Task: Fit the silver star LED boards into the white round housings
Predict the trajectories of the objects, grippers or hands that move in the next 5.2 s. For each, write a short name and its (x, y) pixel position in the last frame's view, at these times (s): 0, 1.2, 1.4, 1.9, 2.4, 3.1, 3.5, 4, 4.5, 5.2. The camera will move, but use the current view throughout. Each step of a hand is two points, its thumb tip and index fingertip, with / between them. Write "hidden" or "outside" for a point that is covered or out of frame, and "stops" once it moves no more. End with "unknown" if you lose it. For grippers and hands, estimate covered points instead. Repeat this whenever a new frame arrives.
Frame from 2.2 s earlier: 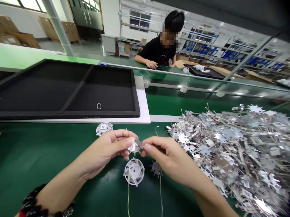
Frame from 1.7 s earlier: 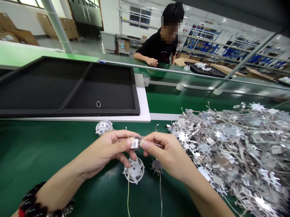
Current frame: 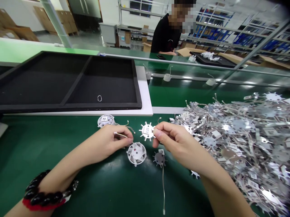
silver star LED board: (147, 131) (136, 134) (139, 128) (153, 120) (143, 134) (135, 144) stops
white round housing: (137, 154) (131, 155) (129, 160) (140, 154) (134, 143) (135, 145) stops
left hand: (137, 141)/(132, 145) (130, 154)/(116, 157) (129, 160)/(128, 154) (136, 163)/(144, 148) (134, 157)/(138, 128) (134, 151)/(138, 137) (132, 148)/(136, 139) (133, 148)/(136, 140) (135, 149)/(134, 138) (135, 154)/(141, 141)
right hand: (151, 130)/(153, 145) (140, 131)/(141, 141) (141, 127)/(141, 137) (156, 120)/(156, 133) (149, 132)/(154, 145) (142, 143)/(141, 151) (143, 144)/(144, 153) (145, 144)/(145, 152) (146, 144)/(146, 152) (154, 145)/(150, 151)

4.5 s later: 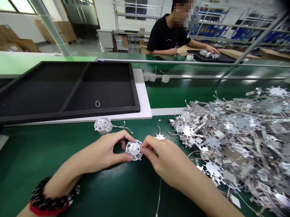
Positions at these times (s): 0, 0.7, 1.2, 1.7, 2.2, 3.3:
silver star LED board: (134, 149) (133, 151) (132, 151) (131, 151) (127, 146) (99, 147)
white round housing: (134, 151) (133, 152) (132, 152) (131, 152) (128, 148) (99, 150)
left hand: (134, 155)/(133, 143) (135, 160)/(140, 146) (134, 158)/(140, 146) (132, 160)/(139, 144) (131, 158)/(134, 140) (88, 157)/(93, 127)
right hand: (145, 148)/(146, 157) (154, 149)/(151, 156) (150, 149)/(148, 154) (148, 151)/(149, 159) (145, 148)/(144, 156) (107, 170)/(99, 129)

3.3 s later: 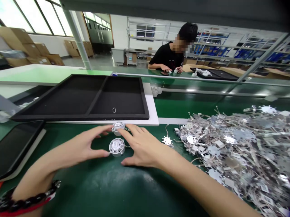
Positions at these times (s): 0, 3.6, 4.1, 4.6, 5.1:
white round housing: hidden hidden (165, 108) (159, 121) (146, 151)
white round housing: hidden (155, 100) (156, 101) (142, 126) (132, 146)
white round housing: hidden hidden hidden (137, 115) (128, 132)
right hand: (122, 164)/(117, 130) (153, 102)/(151, 97) (154, 104)/(154, 100) (141, 136)/(131, 112) (142, 157)/(138, 130)

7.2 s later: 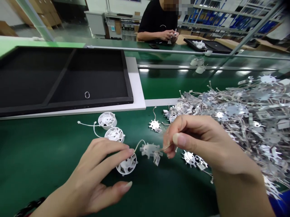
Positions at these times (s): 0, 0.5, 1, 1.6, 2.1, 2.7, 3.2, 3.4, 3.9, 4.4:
silver star LED board: (150, 151) (128, 167) (129, 164) (133, 142) (136, 144) (140, 149) (127, 163) (128, 166) stops
white round housing: (126, 162) (125, 163) (125, 163) (125, 163) (125, 163) (125, 163) (123, 167) (125, 168) stops
left hand: (124, 173)/(132, 154) (127, 181)/(134, 156) (124, 169)/(131, 150) (123, 157)/(124, 142) (126, 169)/(125, 137) (125, 179)/(131, 143) (127, 171)/(127, 154) (127, 173)/(128, 159) (124, 175)/(128, 160) (124, 175)/(129, 162)
right hand: (165, 141)/(171, 151) (142, 138)/(144, 151) (144, 141)/(139, 126) (134, 146)/(133, 154) (135, 147)/(140, 151) (135, 153)/(146, 155) (123, 168)/(124, 166) (131, 163)/(134, 166) (131, 159)/(137, 165) (130, 162)/(138, 168)

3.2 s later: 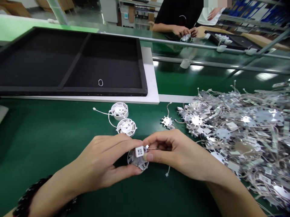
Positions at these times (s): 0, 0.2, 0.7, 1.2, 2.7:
left hand: (142, 164)/(141, 147) (141, 166)/(141, 152) (136, 166)/(140, 153) (135, 166)/(141, 155) (133, 167)/(142, 152)
right hand: (138, 160)/(137, 158) (144, 156)/(146, 160) (144, 152)/(148, 159) (143, 155)/(150, 162) (149, 152)/(150, 158)

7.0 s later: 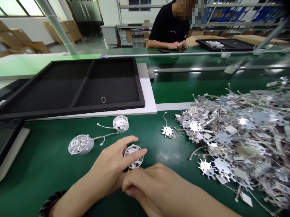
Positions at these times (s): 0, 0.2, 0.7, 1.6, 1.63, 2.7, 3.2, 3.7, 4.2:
silver star LED board: (167, 131) (167, 131) (167, 131) (164, 136) (163, 137) (135, 157) (130, 161) (126, 168) (131, 165)
white round housing: (134, 157) (136, 157) (132, 153) (133, 159) (133, 159) (129, 163) hidden hidden hidden
left hand: (130, 160)/(144, 151) (132, 163)/(145, 149) (136, 157)/(139, 145) (141, 160)/(139, 151) (142, 161)/(139, 151) (133, 165)/(139, 151) (136, 159)/(131, 164) (131, 160)/(133, 155) (131, 158)/(135, 149)
right hand: (133, 187)/(123, 193) (146, 185)/(138, 185) (154, 179)/(153, 190) (172, 136)/(158, 131) (172, 137)/(157, 132) (148, 164)/(151, 166) (134, 172)/(129, 148) (144, 155)/(129, 160) (147, 158)/(132, 142)

